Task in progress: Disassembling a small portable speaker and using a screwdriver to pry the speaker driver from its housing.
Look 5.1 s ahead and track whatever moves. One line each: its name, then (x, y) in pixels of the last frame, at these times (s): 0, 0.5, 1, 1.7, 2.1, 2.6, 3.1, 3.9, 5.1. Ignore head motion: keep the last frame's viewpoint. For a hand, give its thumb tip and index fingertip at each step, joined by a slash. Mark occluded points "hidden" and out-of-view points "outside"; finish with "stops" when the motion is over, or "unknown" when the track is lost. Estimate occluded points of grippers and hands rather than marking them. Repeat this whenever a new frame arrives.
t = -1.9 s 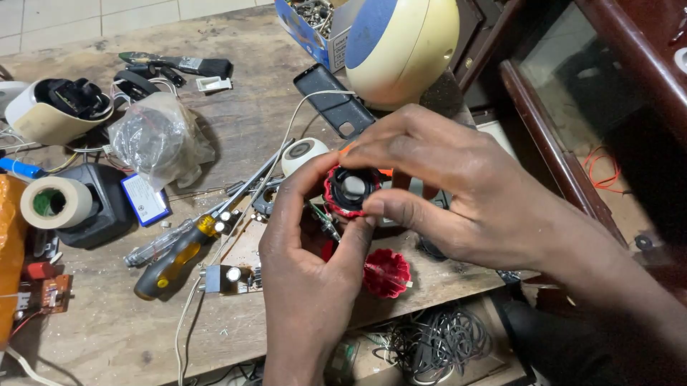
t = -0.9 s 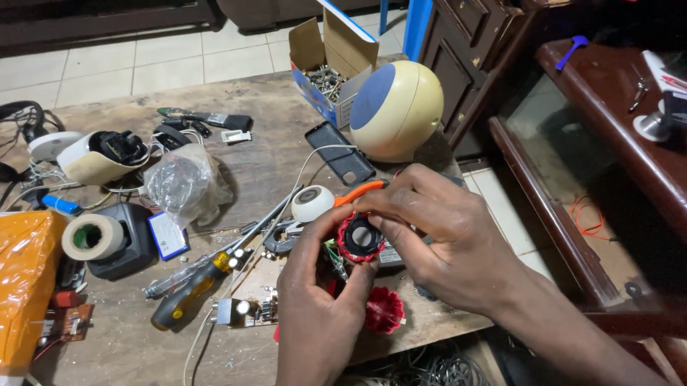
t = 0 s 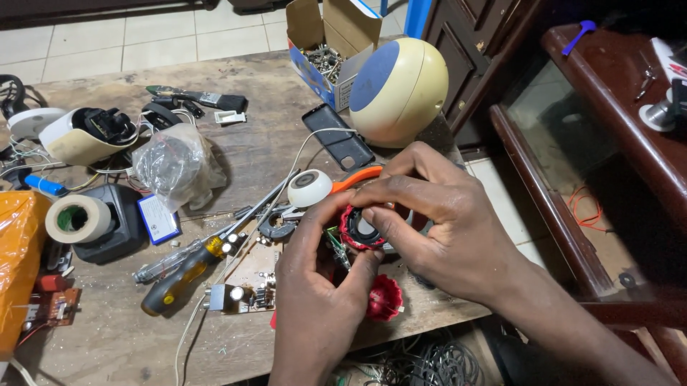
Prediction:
left hand: (371, 253)/(356, 196) (372, 252)/(359, 194) (367, 255)/(358, 193) (369, 252)/(362, 194) (374, 253)/(359, 194) (380, 257)/(366, 200) (379, 253)/(357, 196) (384, 248)/(357, 197) (372, 254)/(356, 198)
right hand: (372, 208)/(351, 198) (384, 246)/(346, 197) (377, 252)/(365, 209) (370, 255)/(371, 208) (369, 253)/(368, 207) (376, 253)/(372, 211) (375, 252)/(365, 206) (377, 254)/(369, 212) (386, 246)/(378, 206)

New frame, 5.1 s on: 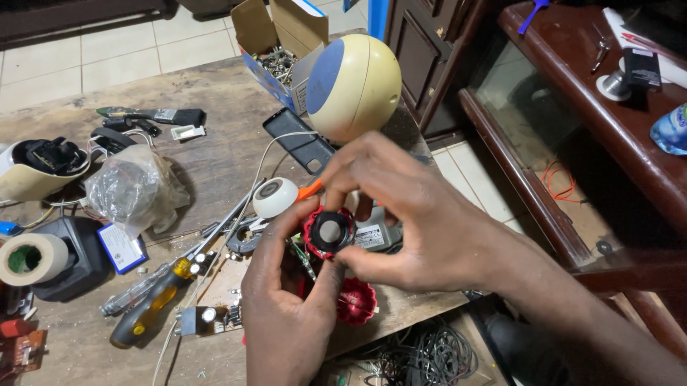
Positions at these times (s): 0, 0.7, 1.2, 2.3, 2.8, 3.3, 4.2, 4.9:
red speaker housing with driver: (328, 232) (270, 216) (321, 220) (371, 223) (328, 228) (315, 227) (290, 223) (329, 227)
small green circuit board: (302, 257) (241, 251) (292, 255) (368, 263) (330, 267) (304, 237) (338, 260) (338, 275)
thin black plastic ring: (332, 231) (354, 216) hidden hidden hidden hidden hidden hidden
left hand: (338, 258)/(314, 204) (289, 238)/(259, 197) (347, 247)/(297, 192) (340, 265)/(340, 245) (336, 270)/(315, 234) (285, 250)/(257, 209) (306, 251)/(272, 209) (334, 253)/(313, 200)
right hand: (345, 250)/(330, 211) (341, 233)/(336, 192) (338, 254)/(316, 201) (387, 228)/(368, 224) unknown

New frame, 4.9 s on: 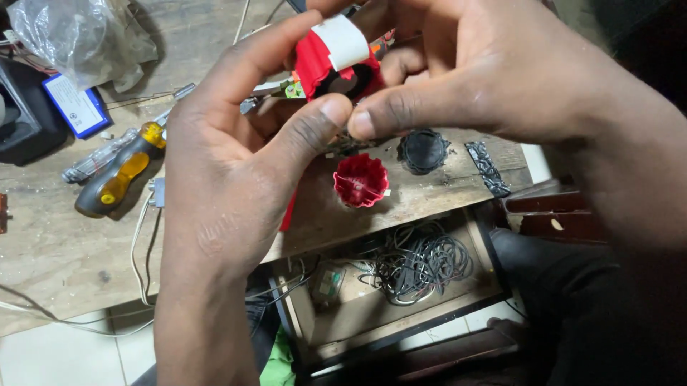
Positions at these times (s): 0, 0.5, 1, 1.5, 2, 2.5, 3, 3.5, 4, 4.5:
red speaker housing with driver: (337, 66) (389, 13) (418, 55) (427, 88) (417, 70) (414, 80) (411, 86) (408, 90) (404, 93) (401, 91)
small green circuit board: (346, 142) (367, 84) (358, 104) (343, 100) (327, 87) (319, 89) (314, 95) (310, 97) (323, 114) (330, 130)
left hand: (343, 101)/(315, 18) (346, 130)/(331, 59) (330, 103)/(336, 80) (315, 100)/(317, 85) (292, 92)/(294, 73) (286, 91)/(282, 64) (282, 93)/(280, 69) (281, 95)/(276, 72) (293, 134)/(288, 78) (372, 138)/(350, 117)
right hand: (354, 129)/(323, 27) (411, 46)/(418, 16) (393, 61)/(388, 68) outside/(346, 95) outside/(359, 78) outside/(350, 83) (379, 13)/(354, 85) (376, 17)/(354, 86) (374, 24)/(351, 81) (366, 23)/(328, 71)

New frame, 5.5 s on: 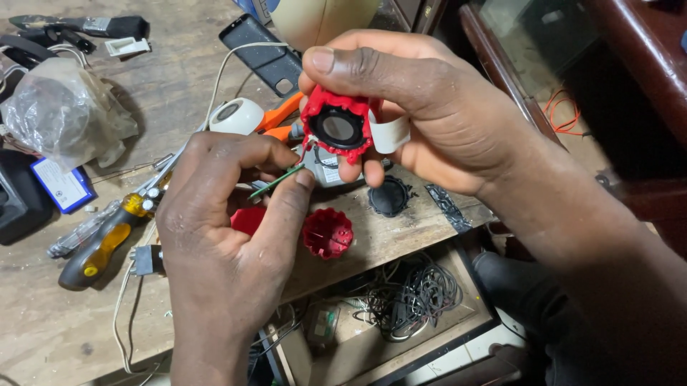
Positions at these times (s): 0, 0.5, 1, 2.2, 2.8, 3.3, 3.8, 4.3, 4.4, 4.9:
red speaker housing with driver: (338, 124) (317, 128) (221, 137) (268, 142) (280, 150) (277, 150) (284, 153) (289, 155) stops
small green circuit board: (277, 182) (276, 200) (239, 212) (268, 210) (269, 214) (267, 215) (273, 219) stops
thin black plastic ring: (330, 157) (330, 157) (330, 157) (283, 137) (271, 152) (270, 149) (279, 154) (281, 156) stops
left hand: (300, 177)/(292, 170) (334, 189)/(279, 104) (230, 153)/(215, 113) (221, 142)/(262, 118) (229, 142)/(278, 125) (231, 143)/(283, 120) (239, 146)/(287, 128) (245, 150)/(287, 129) (246, 147)/(289, 137) (243, 148)/(292, 143)
right hand: (313, 61)/(300, 96) (298, 58)/(293, 108) (323, 108)/(326, 114) (280, 183)/(266, 106) (280, 197)/(264, 137) (284, 180)/(289, 171) (289, 179)/(297, 173) (299, 166)/(283, 157) (301, 168)/(257, 127) (299, 182)/(263, 132)

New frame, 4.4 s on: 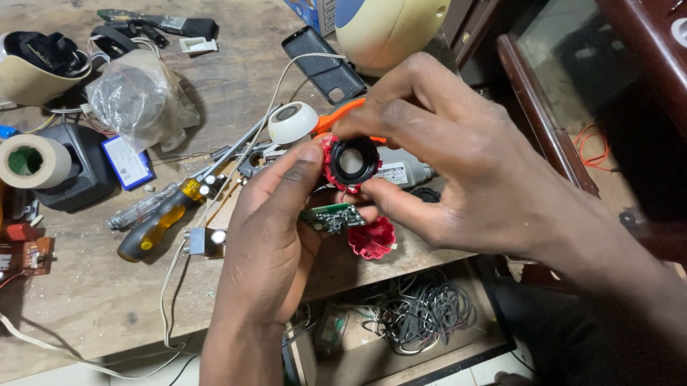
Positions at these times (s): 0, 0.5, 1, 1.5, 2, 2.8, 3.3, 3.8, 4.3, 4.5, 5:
small green circuit board: (332, 218) (331, 219) (334, 219) (336, 218) (347, 222) (352, 213) (353, 212) (348, 202) (344, 210) (344, 211) (366, 209)
thin black plastic ring: (353, 160) (353, 163) (355, 164) (346, 161) (356, 167) (384, 123) (409, 147) (386, 153) (375, 164) (366, 166) (367, 161)
left hand: (317, 149)/(349, 144) (314, 149)/(351, 150) (326, 150)/(363, 143) (345, 172)/(352, 133) (355, 178)/(367, 137) (333, 163)/(350, 125) (330, 165)/(348, 120) (330, 157)/(358, 120) (344, 171)/(355, 129) (344, 171)/(354, 127) (352, 196)/(361, 116)
right hand: (365, 172)/(337, 132) (358, 186)/(340, 138) (357, 189)/(345, 139) (378, 158)/(353, 113) (379, 163)/(367, 142) (384, 113)/(388, 101) (394, 134)/(384, 107) (361, 142)/(346, 120) (398, 142)/(337, 132) (375, 144)/(344, 129) (365, 125)/(363, 125)

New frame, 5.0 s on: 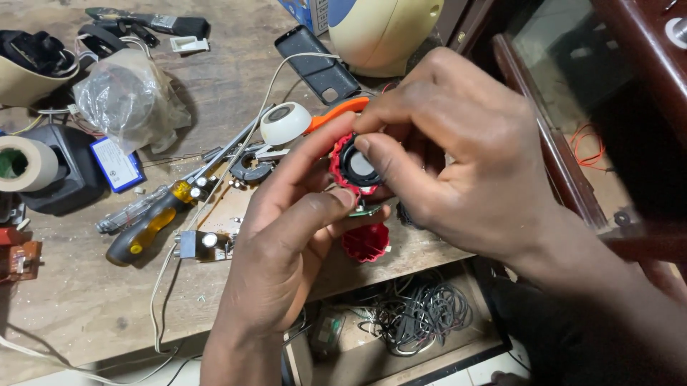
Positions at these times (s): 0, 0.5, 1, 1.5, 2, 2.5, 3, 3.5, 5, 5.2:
red speaker housing with driver: (359, 164) (353, 157) (343, 157) (328, 155) (331, 156) (332, 149) (322, 161) (324, 177) (346, 145) (341, 147)
small green circuit board: (363, 211) (350, 207) (342, 206) (340, 204) (338, 208) (339, 203) (328, 220) (302, 242) hidden hidden
thin black plastic ring: (363, 162) (358, 158) (346, 156) (333, 154) (334, 156) (333, 149) (322, 161) (302, 184) (360, 147) (355, 145)
left hand: (348, 199)/(357, 116) (338, 185)/(347, 108) (327, 175)/(335, 110) (324, 174)/(317, 113) (322, 177)/(320, 114) (319, 182)/(317, 104) (305, 198)/(313, 116) (285, 205)/(309, 135) (358, 183)/(335, 102) (355, 182)/(331, 103)
right hand: (361, 126)/(359, 125) (377, 158)/(352, 135) (356, 167)/(342, 123) (350, 162)/(326, 116) (346, 177)/(339, 113) (355, 171)/(367, 88) (347, 180)/(355, 105) (320, 213)/(347, 144) (379, 111)/(374, 124) (366, 125)/(365, 127)

